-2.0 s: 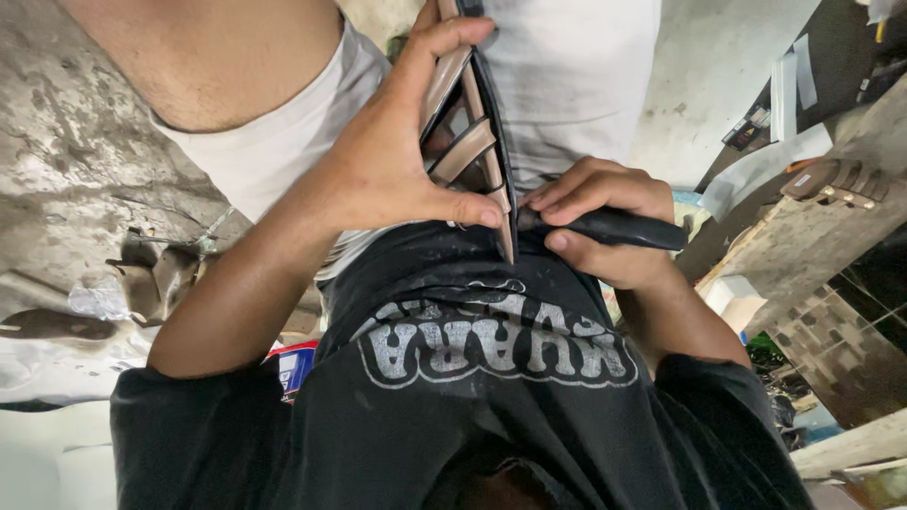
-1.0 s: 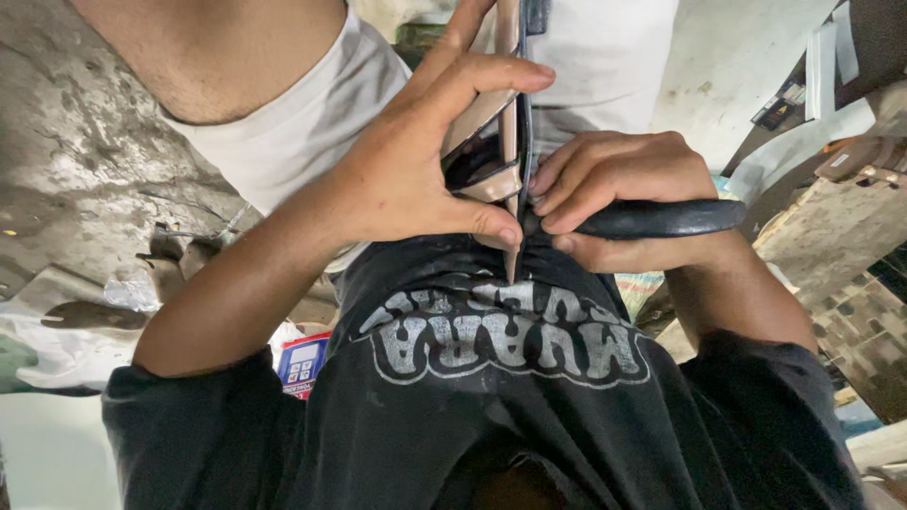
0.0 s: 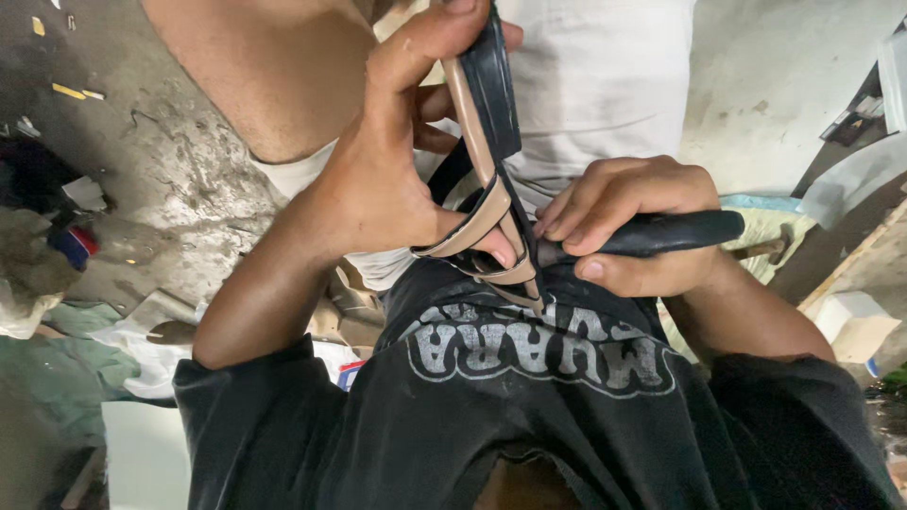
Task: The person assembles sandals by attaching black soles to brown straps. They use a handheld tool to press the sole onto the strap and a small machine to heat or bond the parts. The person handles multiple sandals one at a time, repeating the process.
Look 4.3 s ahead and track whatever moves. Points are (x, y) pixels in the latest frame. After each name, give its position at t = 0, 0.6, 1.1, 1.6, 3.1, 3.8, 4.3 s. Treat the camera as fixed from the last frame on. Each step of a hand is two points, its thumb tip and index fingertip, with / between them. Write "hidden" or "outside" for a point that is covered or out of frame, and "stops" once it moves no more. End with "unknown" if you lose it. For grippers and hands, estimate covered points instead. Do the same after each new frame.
brown strappy sandal with black sole: (489, 177) (493, 194) (501, 196) (493, 206) (463, 156) (474, 73) (634, 5)
black claw hammer: (638, 234) (625, 217) (627, 184) (627, 191) (572, 185) (612, 201) (612, 201)
left hand: (501, 265)/(450, 54) (485, 217)/(473, 72) (484, 205)/(481, 79) (485, 210)/(484, 106) (492, 221)/outside (506, 134)/outside (560, 238)/outside
right hand: (577, 266)/(581, 248) (556, 242)/(560, 224) (561, 224)/(562, 206) (540, 222)/(544, 202) (577, 203)/(561, 147) (531, 234)/(568, 127) (563, 204)/(809, 43)

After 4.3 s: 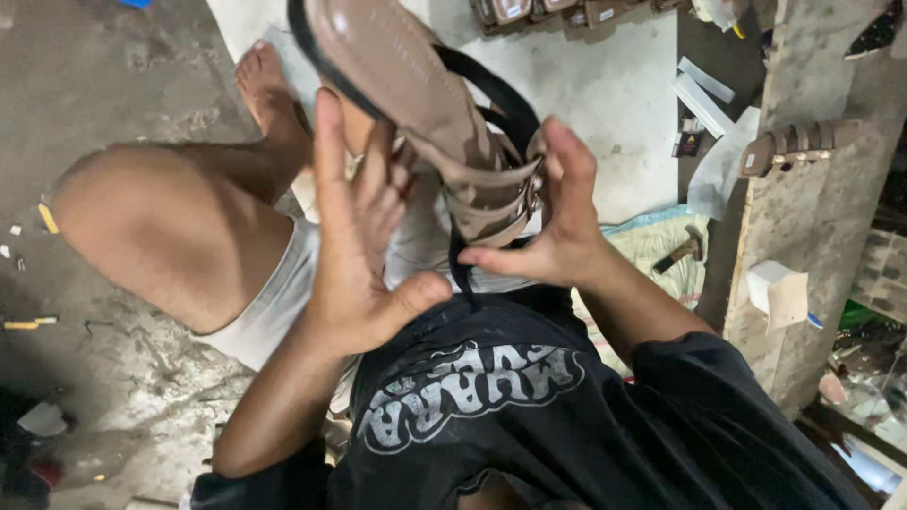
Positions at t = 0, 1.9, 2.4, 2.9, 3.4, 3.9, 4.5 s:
brown strappy sandal with black sole: (439, 120) outside outside hidden hidden hidden hidden
right hand: (467, 253)/(558, 119) (482, 18)/outside outside outside outside outside outside

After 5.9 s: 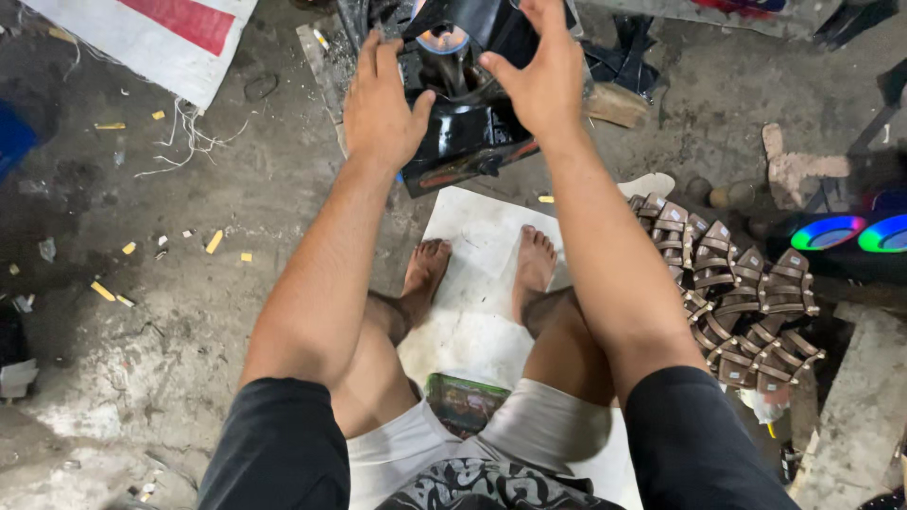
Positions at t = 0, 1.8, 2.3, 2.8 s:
black rubber sole: (461, 17) (409, 23) (464, 180) (515, 326)
left hand: (428, 98)/(394, 41) (369, 64)/(358, 51) (482, 146)/(482, 128) (522, 308)/(518, 298)
right hand: (484, 59)/outside (575, 73)/(614, 26) (849, 262)/(861, 262) outside

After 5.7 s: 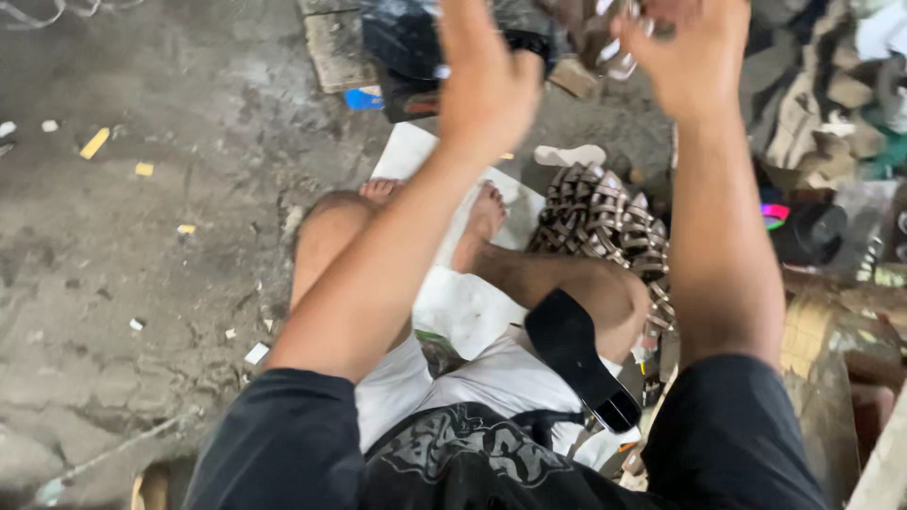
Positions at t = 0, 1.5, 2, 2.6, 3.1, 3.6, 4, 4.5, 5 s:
black rubber sole: (581, 357) (552, 267) (605, 332) (681, 378) (694, 426) (563, 372) (571, 369) (566, 371) (557, 365)
brown strappy sandal upper with insole: (624, 35) (652, 358) (642, 332) (636, 328) (593, 336) (571, 324) (560, 356) (558, 340) (552, 337)
left hand: (525, 44)/outside (613, 397)/(631, 413) (597, 379)/(599, 394) (598, 382)/(608, 400) (589, 336)/(582, 272) (570, 320)/(590, 278) (575, 335)/(606, 299) (601, 358)/(606, 304) (593, 357)/(597, 309)
right hand: (621, 33)/outside (613, 318)/(625, 285) (643, 366)/(633, 352) (714, 424)/(715, 396) (744, 444)/(746, 396) (603, 365)/(604, 330) (602, 359)/(605, 327) (597, 362)/(602, 331) (588, 366)/(602, 325)

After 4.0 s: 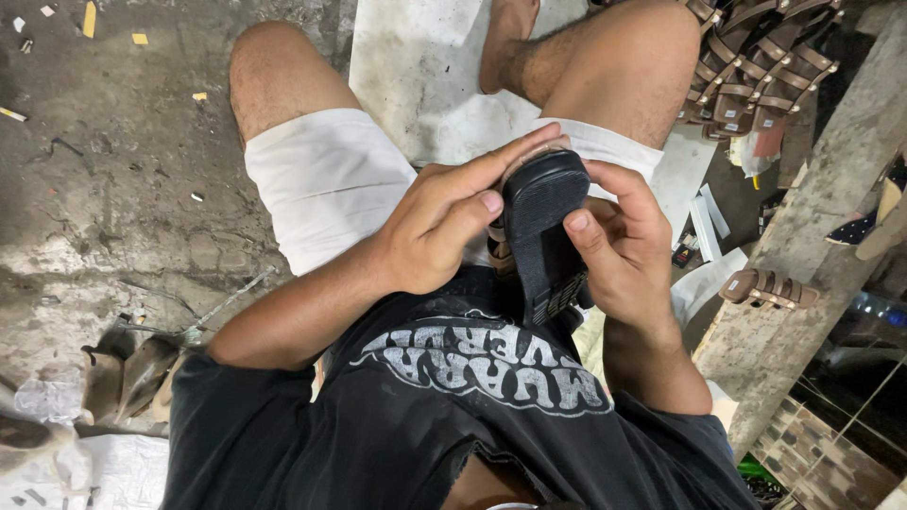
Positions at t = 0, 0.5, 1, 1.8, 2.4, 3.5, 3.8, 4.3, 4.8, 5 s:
black rubber sole: (546, 234) (542, 237) (532, 231) (572, 149) (550, 189) (563, 213) (548, 215) (538, 192) (507, 119) (496, 138)
brown strappy sandal upper with insole: (500, 227) (499, 206) (490, 203) (533, 121) (528, 143) (561, 167) (559, 163) (560, 137) (506, 143) (470, 146)
left hand: (494, 199)/(545, 129) (551, 218)/(553, 137) (544, 219)/(545, 146) (543, 225)/(511, 155) (530, 182)/(501, 139) (562, 211)/(576, 162) (540, 188)/(553, 154) (523, 146)/(529, 121) (447, 81)/(440, 45) (560, 179)/(567, 146)
right hand: (574, 215)/(582, 166) (567, 221)/(575, 174) (559, 227)/(572, 165) (616, 106)/(626, 78) (606, 131)/(637, 110) (600, 192)/(611, 176) (588, 197)/(609, 167) (610, 175)/(644, 143) (571, 169)/(603, 141) (568, 179)/(596, 152)

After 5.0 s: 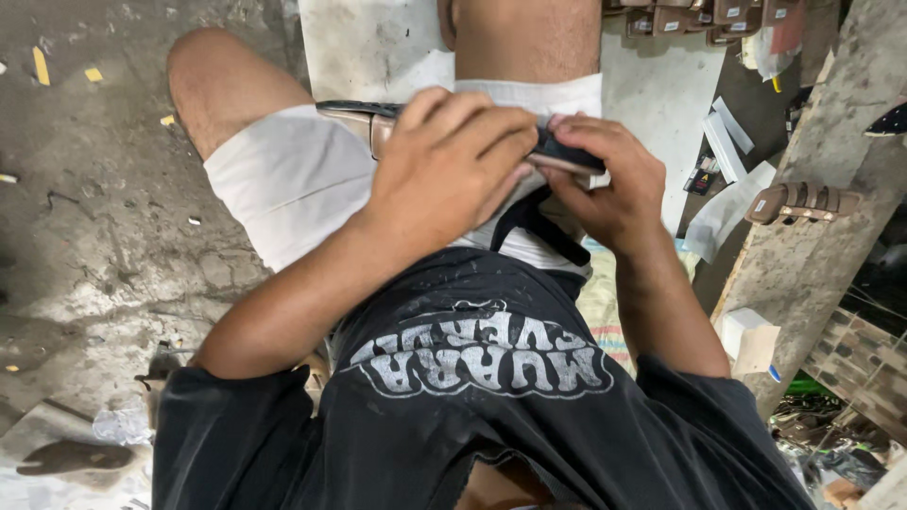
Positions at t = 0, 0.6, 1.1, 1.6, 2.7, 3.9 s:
black rubber sole: (461, 125) (468, 133) (475, 129) (627, 201) (503, 157) hidden
brown strappy sandal upper with insole: (425, 142) (453, 148) (475, 151) (612, 227) (502, 196) (528, 49)
left hand: (525, 167)/(526, 131) (528, 172)/(518, 153) (529, 173)/(513, 152) (625, 270)/(630, 201) (443, 233)/(408, 174) (475, 169)/(456, 109)
right hand: (540, 161)/(565, 130) (567, 176)/(575, 142) (594, 187)/(589, 148) (736, 322)/(758, 242) (514, 190)/(526, 141) (519, 106)/(516, 68)

